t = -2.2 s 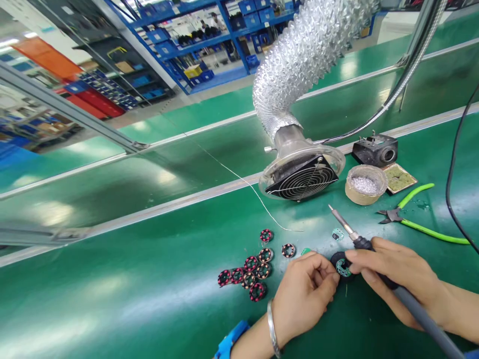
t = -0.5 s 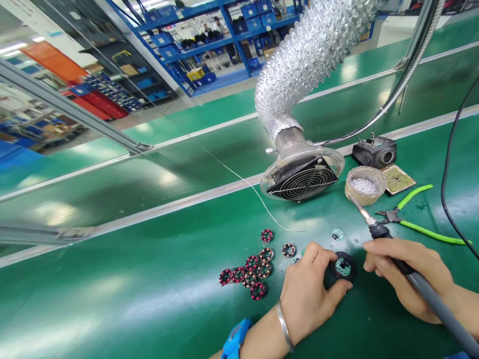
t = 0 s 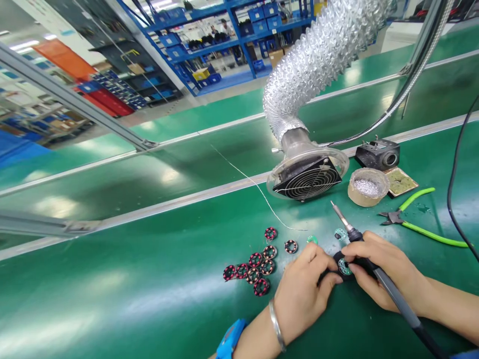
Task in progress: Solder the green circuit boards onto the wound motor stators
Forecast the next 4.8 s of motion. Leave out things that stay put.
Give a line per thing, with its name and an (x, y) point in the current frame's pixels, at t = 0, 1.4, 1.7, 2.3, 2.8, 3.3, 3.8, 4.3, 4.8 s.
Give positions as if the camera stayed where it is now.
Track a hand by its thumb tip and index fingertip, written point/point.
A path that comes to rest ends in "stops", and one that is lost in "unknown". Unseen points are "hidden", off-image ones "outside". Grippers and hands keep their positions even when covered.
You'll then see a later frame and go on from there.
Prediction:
soldering iron: (379, 273) (413, 305) (412, 306) (420, 282) (388, 275) (377, 277) (384, 267) (376, 271) (383, 268)
stator with green circuit board: (344, 266) (346, 265) (347, 265) (346, 266) (347, 265) (347, 265) (351, 264) (347, 266) (355, 304)
left hand: (337, 274)/(341, 271) (334, 277)/(338, 285) (334, 276)/(338, 286) (334, 275)/(337, 284) (333, 275)/(340, 283) (333, 272)/(338, 275) (339, 274)/(343, 271) (341, 278)/(349, 271) (358, 314)/(356, 311)
right hand: (357, 263)/(344, 259) (398, 300)/(381, 300) (398, 300)/(379, 300) (407, 276)/(390, 261) (364, 264)/(352, 257) (361, 269)/(346, 265) (360, 270)/(349, 256) (356, 271)/(341, 260) (363, 257)/(350, 255)

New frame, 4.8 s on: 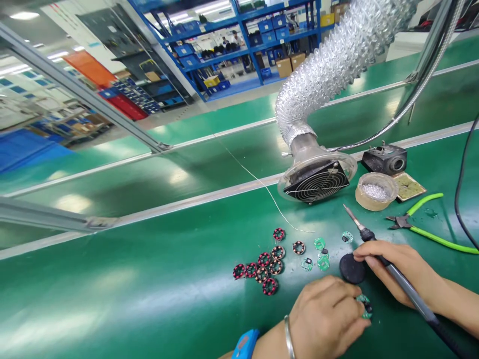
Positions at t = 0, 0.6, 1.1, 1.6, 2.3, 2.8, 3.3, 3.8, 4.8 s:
soldering iron: (392, 270) (390, 270) (390, 271) (394, 274) (379, 260) (370, 252) (372, 251) (381, 280) (379, 277)
wound motor stator: (299, 247) (303, 252) (311, 259) (350, 265) (350, 266) (349, 267) (349, 268) (350, 273) hidden
round green circuit board: (347, 237) (347, 237) (347, 237) (347, 237) (347, 237) (349, 238) (354, 240) (349, 271) (351, 268)
left hand: (366, 316)/(365, 313) (305, 256)/(303, 238) (316, 268)/(319, 256) (359, 283)/(355, 259) (334, 273)/(340, 258) (351, 278)/(349, 262) (347, 278)/(348, 261) (338, 280)/(352, 288) (343, 273)/(345, 277)

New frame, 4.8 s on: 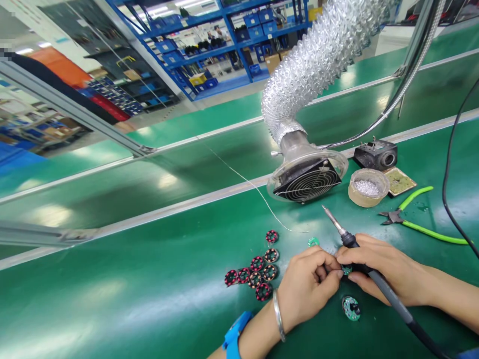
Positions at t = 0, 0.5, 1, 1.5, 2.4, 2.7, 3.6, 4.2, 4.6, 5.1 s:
soldering iron: (373, 275) (376, 284) (400, 282) (409, 313) (406, 310) (407, 298) (369, 272) (370, 271) (372, 269) (373, 278)
left hand: (337, 273)/(340, 276) (332, 268)/(336, 274) (328, 269)/(333, 274) (329, 268)/(335, 270) (331, 270)/(337, 270) (330, 270)/(337, 271) (330, 279)/(341, 278) (325, 273)/(334, 282) (337, 275)/(339, 277) (331, 271)/(333, 281)
right hand: (356, 271)/(340, 268) (355, 275)/(338, 274) (379, 279)/(358, 257) (391, 295)/(375, 294) (385, 302)/(369, 291) (397, 298)/(378, 285) (353, 270)/(335, 258) (352, 270)/(336, 257) (352, 271)/(338, 256) (355, 273)/(338, 260)

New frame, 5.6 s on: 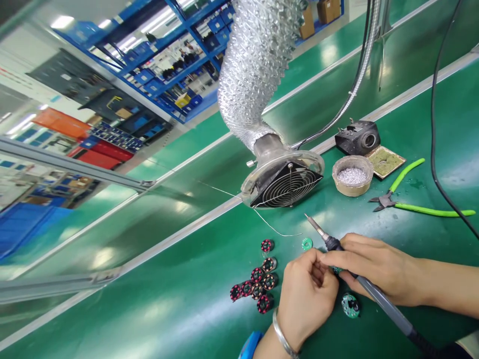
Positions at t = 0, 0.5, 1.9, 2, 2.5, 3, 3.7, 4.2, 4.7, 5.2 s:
soldering iron: (362, 280) (361, 271) (363, 289) (364, 290) (393, 283) (391, 289) (390, 290) (391, 282) (393, 289) (394, 290)
left hand: (329, 272)/(329, 278) (327, 274)/(327, 282) (335, 264)/(327, 273) (334, 264)/(328, 272) (334, 271)/(329, 275) (331, 269)/(329, 276) (332, 271)/(330, 276) (331, 274)/(329, 276) (329, 275)/(330, 275) (327, 278)/(331, 279)
right hand: (345, 273)/(319, 262) (347, 267)/(321, 257) (354, 278)/(319, 277) (355, 279)/(321, 276) (381, 288)/(351, 271) (377, 289)/(355, 284) (379, 286)/(355, 284) (384, 289)/(358, 277) (383, 291)/(357, 284) (383, 295)/(355, 286)

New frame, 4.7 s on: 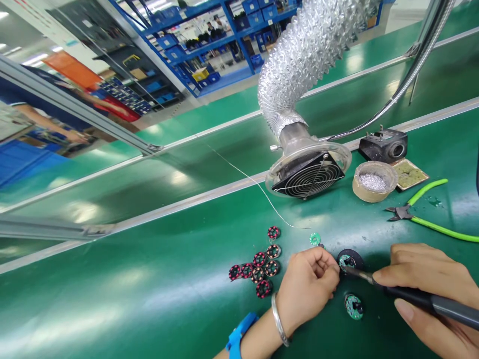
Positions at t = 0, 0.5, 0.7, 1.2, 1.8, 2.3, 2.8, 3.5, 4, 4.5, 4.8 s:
soldering iron: (419, 298) (420, 299) (419, 300) (421, 299) (420, 300) (420, 283) (404, 277) (379, 272) (380, 273) (374, 276) (406, 273)
left hand: (335, 275)/(336, 275) (333, 277)/(338, 279) (332, 276)/(337, 279) (333, 276)/(338, 279) (333, 272)/(337, 278) (332, 275)/(336, 277) (350, 275)/(348, 259) (342, 264)/(340, 269) (346, 268)/(342, 272) (343, 265)/(339, 271) (341, 269)/(338, 271)
right hand: (403, 299)/(380, 286) (403, 303)/(379, 288) (403, 299)/(380, 288) (404, 299)/(380, 285) (404, 297)/(381, 288) (404, 285)/(381, 265) (369, 259)/(357, 254) (359, 262)/(342, 256) (359, 262)/(341, 256) (352, 262)/(334, 257) (375, 259)/(356, 241)

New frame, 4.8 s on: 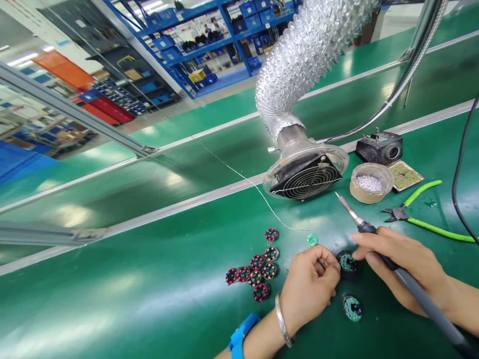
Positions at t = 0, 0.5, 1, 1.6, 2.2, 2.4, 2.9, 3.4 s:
soldering iron: (400, 272) (412, 286) (410, 285) (410, 285) (393, 275) (376, 279) (389, 275) (380, 274)
left hand: (339, 270)/(335, 272) (339, 268)/(337, 273) (339, 269)/(337, 273) (338, 269)/(337, 273) (340, 269)/(337, 273) (339, 270)/(337, 275) (343, 270)/(351, 268) (338, 271)/(340, 264)
right hand: (371, 259)/(353, 241) (399, 287)/(375, 279) (398, 289)/(378, 286) (400, 288)/(377, 283) (365, 265)/(351, 254) (356, 267)/(340, 262) (364, 270)/(350, 256) (357, 268)/(341, 256)

